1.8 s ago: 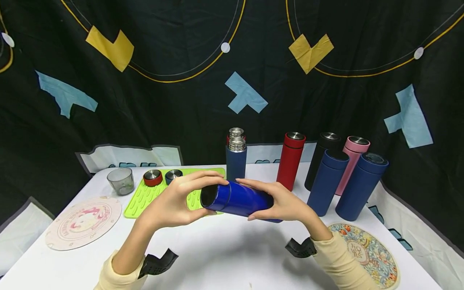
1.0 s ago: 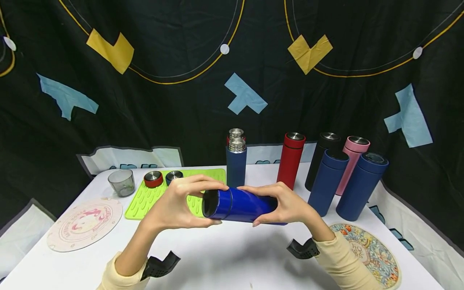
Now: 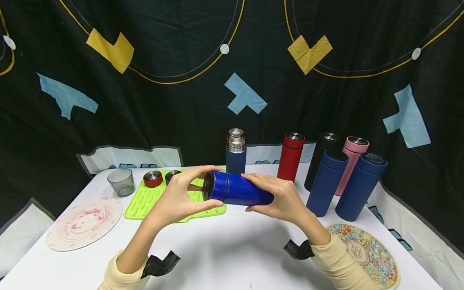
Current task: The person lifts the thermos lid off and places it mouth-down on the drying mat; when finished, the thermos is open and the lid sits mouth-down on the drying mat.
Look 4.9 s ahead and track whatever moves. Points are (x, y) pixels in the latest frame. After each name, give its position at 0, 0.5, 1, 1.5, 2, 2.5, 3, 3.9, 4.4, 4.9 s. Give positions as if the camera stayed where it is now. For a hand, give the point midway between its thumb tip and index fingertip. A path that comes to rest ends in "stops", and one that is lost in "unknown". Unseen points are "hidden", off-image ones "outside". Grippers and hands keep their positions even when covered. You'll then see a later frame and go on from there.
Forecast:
left hand: (215, 186) (214, 197) (214, 184) (216, 192) (215, 192) (215, 185) (216, 193) (215, 184) stops

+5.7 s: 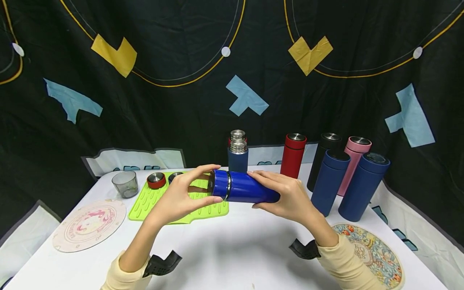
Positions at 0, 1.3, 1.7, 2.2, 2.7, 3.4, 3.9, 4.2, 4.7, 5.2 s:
glossy blue thermos body: (254, 188) (251, 185) (248, 181) (240, 185) (235, 184) (236, 185) (238, 185) stops
glossy blue thermos lid: (219, 184) (209, 178) (199, 172) (193, 170) (194, 174) (197, 178) stops
left hand: (215, 183) (206, 176) (196, 171) (192, 169) (191, 173) (194, 175) stops
right hand: (247, 192) (248, 187) (245, 184) (236, 185) (230, 182) (230, 181) (233, 181) stops

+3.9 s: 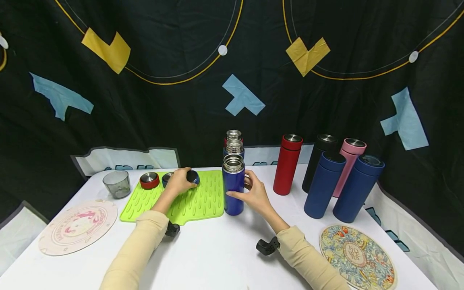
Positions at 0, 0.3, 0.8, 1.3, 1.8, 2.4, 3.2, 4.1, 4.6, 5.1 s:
red thermos lid with steel top: (291, 142) (291, 142) (291, 142) (291, 142) (291, 142) (291, 142) (291, 142) (294, 143) (290, 134) (280, 131)
left hand: (188, 176) (189, 175) (190, 176) (189, 176) (183, 189) (169, 204) (164, 214) (170, 205) (187, 186) (198, 171)
right hand: (228, 182) (228, 182) (230, 181) (230, 181) (233, 187) (262, 173) (284, 161) (282, 163) (280, 159) (274, 160)

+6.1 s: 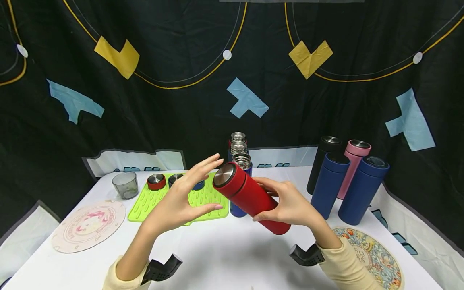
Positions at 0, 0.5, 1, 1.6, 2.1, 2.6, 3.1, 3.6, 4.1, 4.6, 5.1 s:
red thermos body: (261, 205) (256, 211) (252, 207) (256, 204) (253, 195) (255, 200) (253, 194) (256, 200) (253, 195) (255, 199) (253, 193)
red thermos lid with steel top: (229, 179) (216, 198) (212, 194) (216, 196) (216, 187) (219, 195) (217, 188) (219, 196) (217, 188) (219, 195) (216, 188)
left hand: (216, 185) (216, 201) (213, 195) (214, 196) (214, 185) (218, 196) (215, 186) (220, 197) (217, 188) (220, 196) (217, 186)
right hand: (245, 198) (239, 207) (238, 205) (243, 203) (243, 199) (245, 201) (244, 198) (244, 202) (244, 198) stops

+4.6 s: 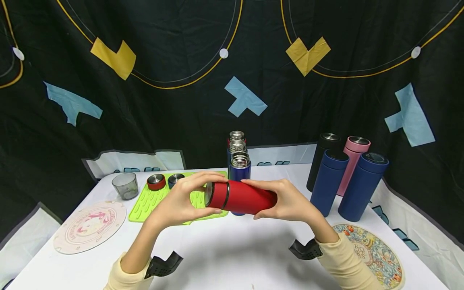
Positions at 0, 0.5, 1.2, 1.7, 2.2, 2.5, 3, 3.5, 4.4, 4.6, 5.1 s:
red thermos body: (254, 198) (252, 192) (253, 195) (251, 183) (268, 170) (273, 165) (273, 164) (267, 165) (263, 160) (261, 160) (259, 160)
red thermos lid with steel top: (217, 194) (214, 188) (215, 191) (208, 180) (205, 180) (206, 180) (207, 177) (212, 178) (216, 180) stops
left hand: (218, 195) (215, 186) (214, 191) (207, 181) (203, 180) (205, 180) (206, 177) (211, 177) stops
right hand: (243, 199) (242, 196) (243, 197) (248, 187) (263, 169) (268, 163) (267, 159) (263, 160) (258, 156) stops

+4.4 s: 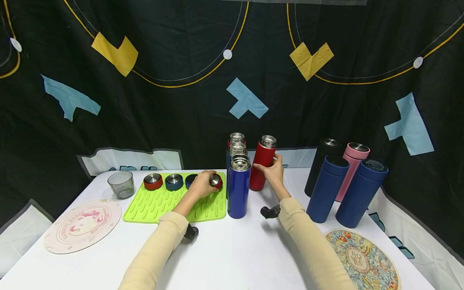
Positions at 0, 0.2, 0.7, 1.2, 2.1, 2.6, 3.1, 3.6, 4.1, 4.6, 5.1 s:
slim matte navy thermos: (327, 189) (327, 189) (327, 189) (327, 189) (327, 189) (327, 189) (327, 189) (327, 189) (327, 189) (321, 194) (300, 202)
left hand: (212, 180) (212, 180) (211, 180) (209, 183) (189, 209) (168, 217) (164, 221) (165, 222) (167, 218) (176, 210) (196, 202)
right hand: (258, 158) (256, 158) (255, 160) (259, 163) (273, 183) (296, 193) (332, 183) (329, 183) (324, 182) (317, 186) (295, 193)

